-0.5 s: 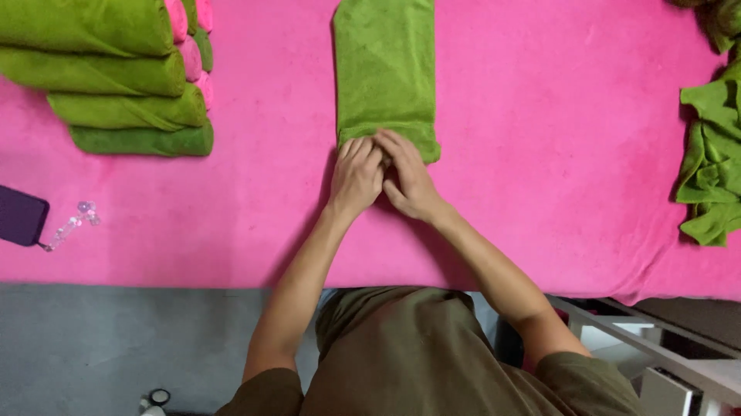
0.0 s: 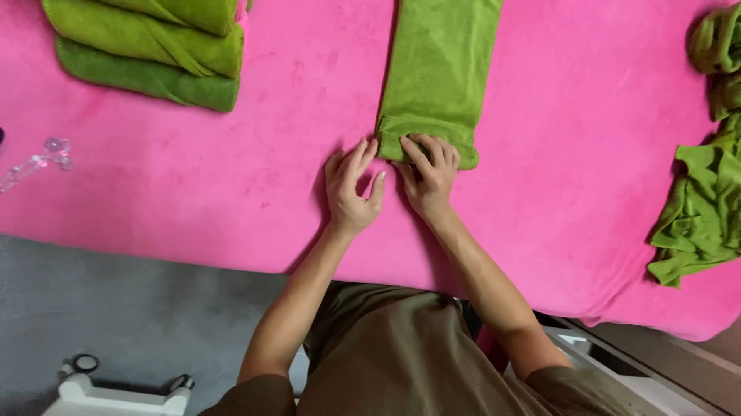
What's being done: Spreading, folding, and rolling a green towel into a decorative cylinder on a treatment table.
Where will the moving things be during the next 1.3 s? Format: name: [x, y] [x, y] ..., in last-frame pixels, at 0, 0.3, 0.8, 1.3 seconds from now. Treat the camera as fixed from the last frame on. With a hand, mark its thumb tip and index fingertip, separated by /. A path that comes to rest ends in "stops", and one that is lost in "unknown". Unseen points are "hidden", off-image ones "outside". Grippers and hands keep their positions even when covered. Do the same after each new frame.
left hand: [384, 169]/[366, 139] [387, 175]/[369, 139] [396, 181]/[372, 136] [398, 172]/[414, 151]
right hand: [395, 159]/[402, 139] [401, 159]/[400, 142] [402, 159]/[401, 141] [410, 157]/[408, 132]

